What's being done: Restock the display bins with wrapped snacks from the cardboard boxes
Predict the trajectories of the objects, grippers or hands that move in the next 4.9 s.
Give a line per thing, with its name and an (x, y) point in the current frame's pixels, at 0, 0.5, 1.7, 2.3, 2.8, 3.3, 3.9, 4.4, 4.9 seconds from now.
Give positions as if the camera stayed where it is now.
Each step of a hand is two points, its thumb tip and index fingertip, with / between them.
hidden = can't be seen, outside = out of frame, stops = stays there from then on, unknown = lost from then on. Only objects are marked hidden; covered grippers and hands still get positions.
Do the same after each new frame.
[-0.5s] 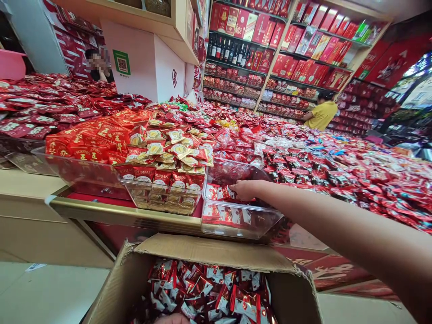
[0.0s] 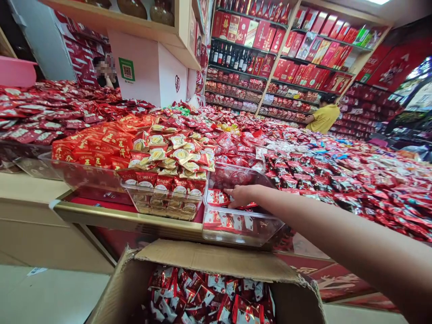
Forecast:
red and white snack packet: hidden (193, 319) (244, 299) (255, 266) hidden hidden hidden hidden hidden
red and white snack packet: hidden hidden hidden hidden hidden hidden (199, 304) (239, 309) outside
right hand: (230, 208)/(225, 188) (232, 194)/(225, 188) (268, 295)/(261, 266) (273, 279)/(279, 287) (229, 208)/(236, 198) (230, 229)/(233, 220) (238, 241)/(239, 246) (253, 293)/(250, 308) outside

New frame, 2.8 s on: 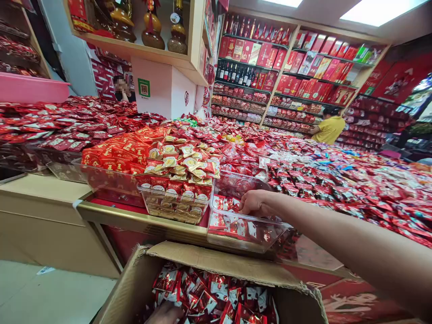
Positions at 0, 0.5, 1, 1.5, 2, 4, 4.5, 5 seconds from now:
red and white snack packet: hidden hidden (203, 303) (241, 307) outside hidden hidden hidden
right hand: (233, 213)/(240, 204) (234, 234)/(237, 225) (241, 241)/(242, 245) (254, 293)/(251, 308) outside (245, 217)/(239, 212) (253, 301)/(250, 303) (251, 319)/(247, 291)

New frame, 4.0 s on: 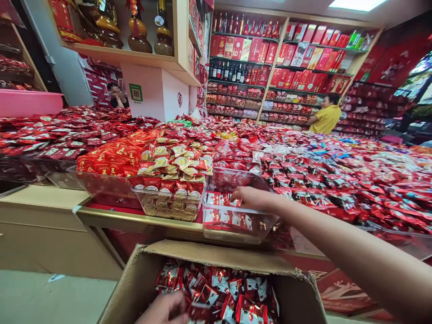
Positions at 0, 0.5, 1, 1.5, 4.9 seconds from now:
red and white snack packet: hidden (230, 284) (230, 287) (227, 298) (218, 292)
right hand: (237, 209)/(232, 204) (241, 285)/(240, 288) (241, 302)/(239, 277) (250, 313)/(239, 306) (230, 303)/(221, 272)

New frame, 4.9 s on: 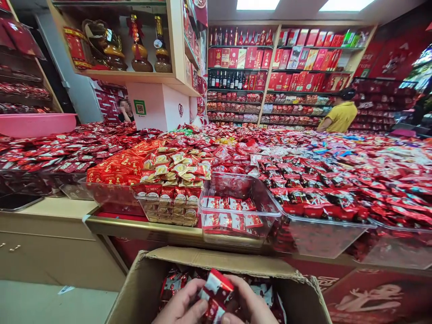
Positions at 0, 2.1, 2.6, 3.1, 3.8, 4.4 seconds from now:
red and white snack packet: (216, 295) (215, 199) hidden hidden hidden hidden
red and white snack packet: hidden hidden hidden (202, 268) (233, 254) (225, 254)
right hand: (227, 305)/(220, 276) (214, 201)/(214, 195) (212, 200)/(217, 198) (213, 185)/(213, 185) (244, 249)/(240, 247) (237, 258)/(238, 247)

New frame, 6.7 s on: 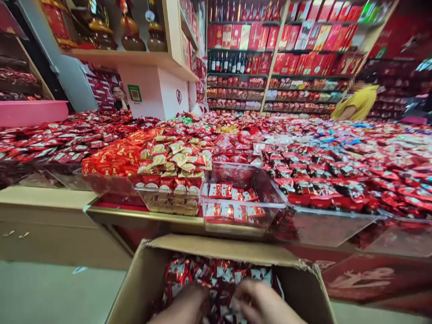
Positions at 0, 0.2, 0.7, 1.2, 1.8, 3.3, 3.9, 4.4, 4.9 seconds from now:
red and white snack packet: hidden (220, 280) (239, 292) (236, 294) (238, 269) hidden hidden hidden hidden
left hand: (213, 302)/(211, 298) (218, 280)/(217, 273) (233, 276)/(235, 277) (232, 293)/(226, 268) (190, 246)/(191, 235) (167, 242)/(170, 234) unknown
right hand: (240, 302)/(237, 305) (235, 292)/(232, 276) (244, 282)/(238, 286) (243, 284)/(251, 292) (257, 273)/(265, 271) (228, 171)/(228, 173) (256, 287)/(238, 265) (227, 308)/(216, 270) (232, 283)/(224, 281)

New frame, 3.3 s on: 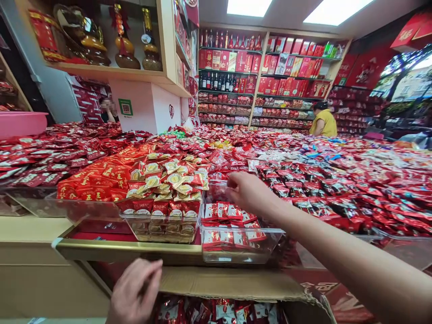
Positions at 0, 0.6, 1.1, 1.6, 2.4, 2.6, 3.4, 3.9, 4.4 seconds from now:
red and white snack packet: hidden hidden hidden outside (242, 310) outside outside hidden hidden
right hand: (230, 196)/(230, 197) outside/(248, 311) outside/(220, 316) outside outside/(245, 322) outside unknown

